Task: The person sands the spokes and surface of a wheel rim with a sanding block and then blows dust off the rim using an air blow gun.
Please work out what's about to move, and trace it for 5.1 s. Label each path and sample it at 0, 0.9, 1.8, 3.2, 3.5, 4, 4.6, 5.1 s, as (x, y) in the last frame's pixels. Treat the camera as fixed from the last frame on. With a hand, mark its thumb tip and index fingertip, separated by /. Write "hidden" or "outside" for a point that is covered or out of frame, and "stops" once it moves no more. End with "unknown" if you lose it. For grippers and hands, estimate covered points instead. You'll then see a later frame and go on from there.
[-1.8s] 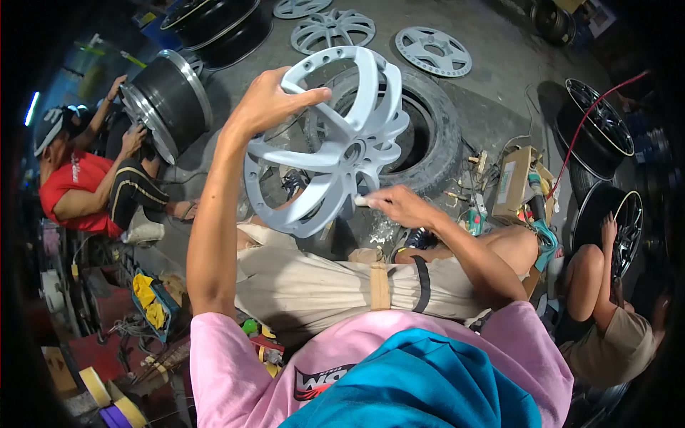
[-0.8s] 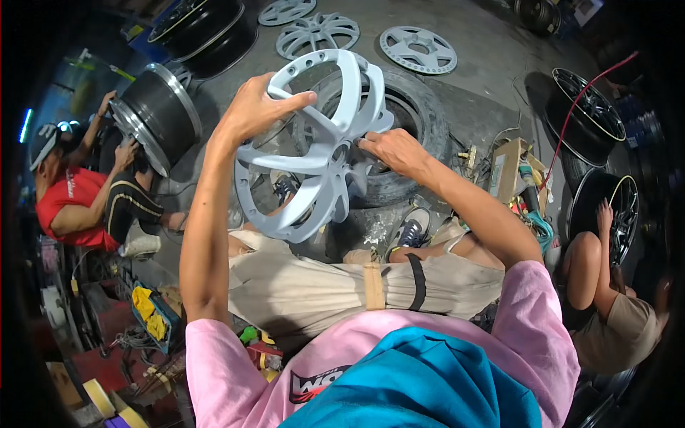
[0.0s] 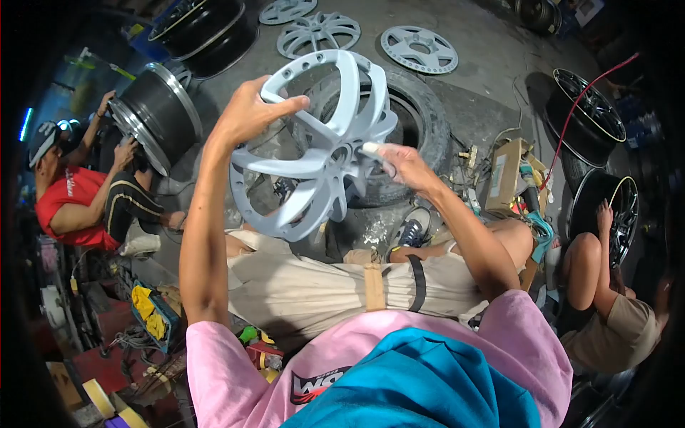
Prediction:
small pale sanding block: (371, 149) (344, 164) (340, 175) (352, 187) (352, 181) (371, 188) (326, 154) (351, 176)
left hand: (306, 103)/(286, 101) (311, 107)/(290, 103) (317, 101)/(294, 96) (324, 97)/(302, 93) (325, 98)/(302, 96) (322, 97)/(300, 95) (320, 79)/(305, 90) (302, 63)/(303, 84)
right hand: (380, 150)/(368, 153) (351, 145)/(339, 154) (341, 174)/(330, 179) (359, 196)/(357, 193) (362, 196)/(356, 188) (377, 195)/(371, 195) (330, 155)/(328, 159) (361, 183)/(357, 183)

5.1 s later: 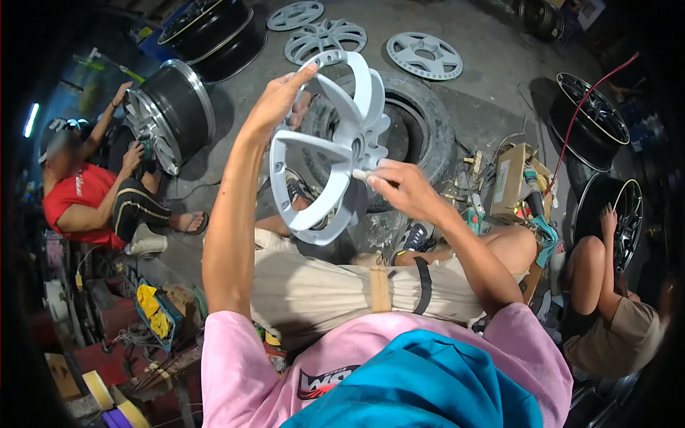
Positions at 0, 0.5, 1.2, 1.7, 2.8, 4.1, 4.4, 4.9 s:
light grey multi-spoke wheel rim: (334, 146) (337, 146) (347, 142) (344, 141) (341, 133) (333, 142) (330, 141) (307, 156)
small pale sanding block: (361, 174) (358, 169) (368, 178) (384, 165) (332, 133) (373, 182) (369, 154) (334, 234)
left hand: (317, 65)/(317, 85) (317, 63)/(314, 86) (305, 59)/(310, 79) (304, 65)/(306, 80) (312, 63)/(319, 83) (296, 67)/(293, 82) (295, 62)/(293, 76) (238, 100)/(244, 112)
right hand: (370, 181)/(367, 181) (359, 193)/(350, 177) (364, 189)/(360, 177) (381, 176)/(379, 163) (339, 156)/(331, 140) (368, 192)/(364, 189) (364, 159)/(361, 156) (343, 239)/(338, 225)

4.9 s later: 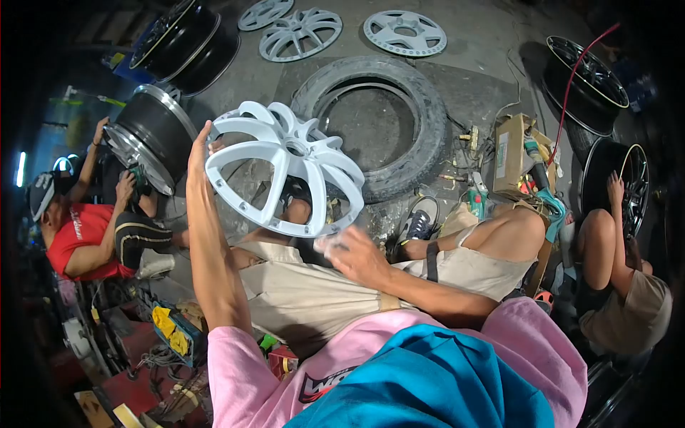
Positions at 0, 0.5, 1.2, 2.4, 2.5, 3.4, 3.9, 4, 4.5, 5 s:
light grey multi-spoke wheel rim: (289, 163) (329, 156) (333, 150) (331, 148) (331, 147) (350, 143) (341, 143) (342, 144) (353, 150) (352, 168)
small pale sanding block: (324, 245) (400, 156) (389, 142) (399, 110) (395, 110) (360, 152) (350, 152) (352, 144) (361, 189) (345, 172)
left hand: (208, 120)/(217, 130) (267, 169)/(281, 188) (277, 174)/(290, 192) (307, 171)/(295, 169) (311, 167)/(300, 163) (342, 160)/(329, 168) (332, 163)/(327, 162) (330, 168)/(325, 166) (319, 180)/(315, 174) (336, 170)/(330, 169)
right hand: (335, 249)/(328, 235) (395, 163)/(391, 157) (391, 157)/(384, 148) (391, 115)/(389, 112) (390, 115)/(390, 112) (360, 157)/(358, 150) (351, 157)/(352, 154) (353, 150)/(353, 148) (364, 193)/(362, 189) (364, 171)/(362, 177)

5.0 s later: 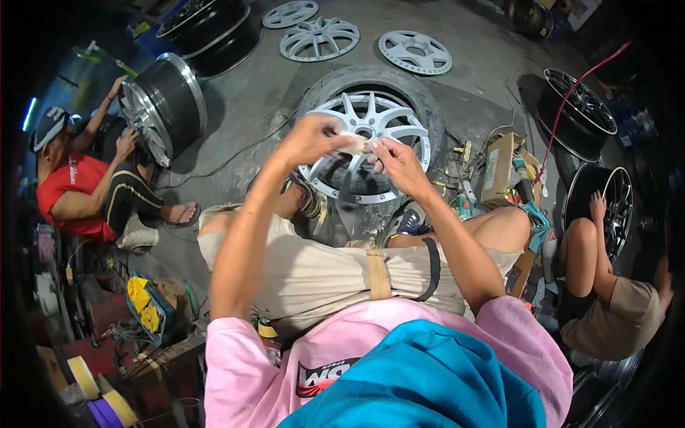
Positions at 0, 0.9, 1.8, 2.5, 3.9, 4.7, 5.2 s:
small pale sanding block: (356, 144) (236, 253) hidden hidden hidden hidden hidden
red air blow gun with hose: hidden hidden hidden (520, 198) (528, 191) (443, 132) (407, 154)
left hand: (350, 139)/(343, 141) (231, 253)/(233, 255) (223, 130)/(230, 133) (377, 204)/(366, 198) (364, 220)/(356, 220) (446, 129)/(428, 94) (406, 168)/(393, 136)
right hand: (374, 145)/(369, 154) (351, 155)/(368, 139) (535, 150)/(534, 155) (535, 200)/(535, 199) (532, 179)/(531, 182) (445, 96)/(447, 114) (423, 161)/(412, 122)

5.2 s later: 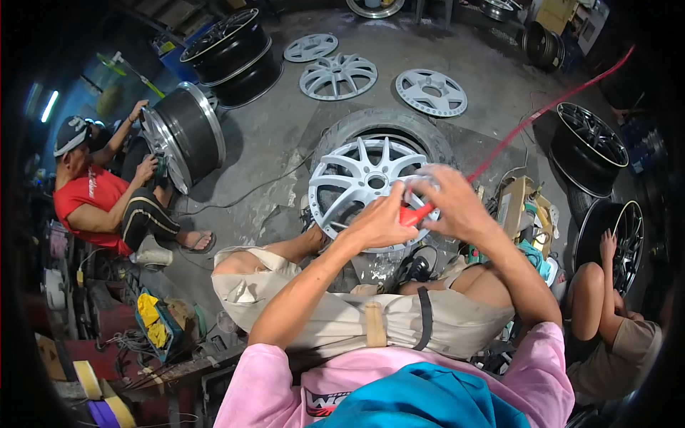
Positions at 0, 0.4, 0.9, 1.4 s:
red air blow gun with hose: (413, 213) (432, 217) (435, 221) (438, 206)
left hand: (411, 228)/(401, 195) (354, 178)/(353, 187) (368, 213)/(366, 207) (398, 251)/(384, 241)
right hand: (428, 221)/(418, 183) (444, 225)/(437, 214) (430, 229)/(440, 222) (433, 216)/(441, 208)

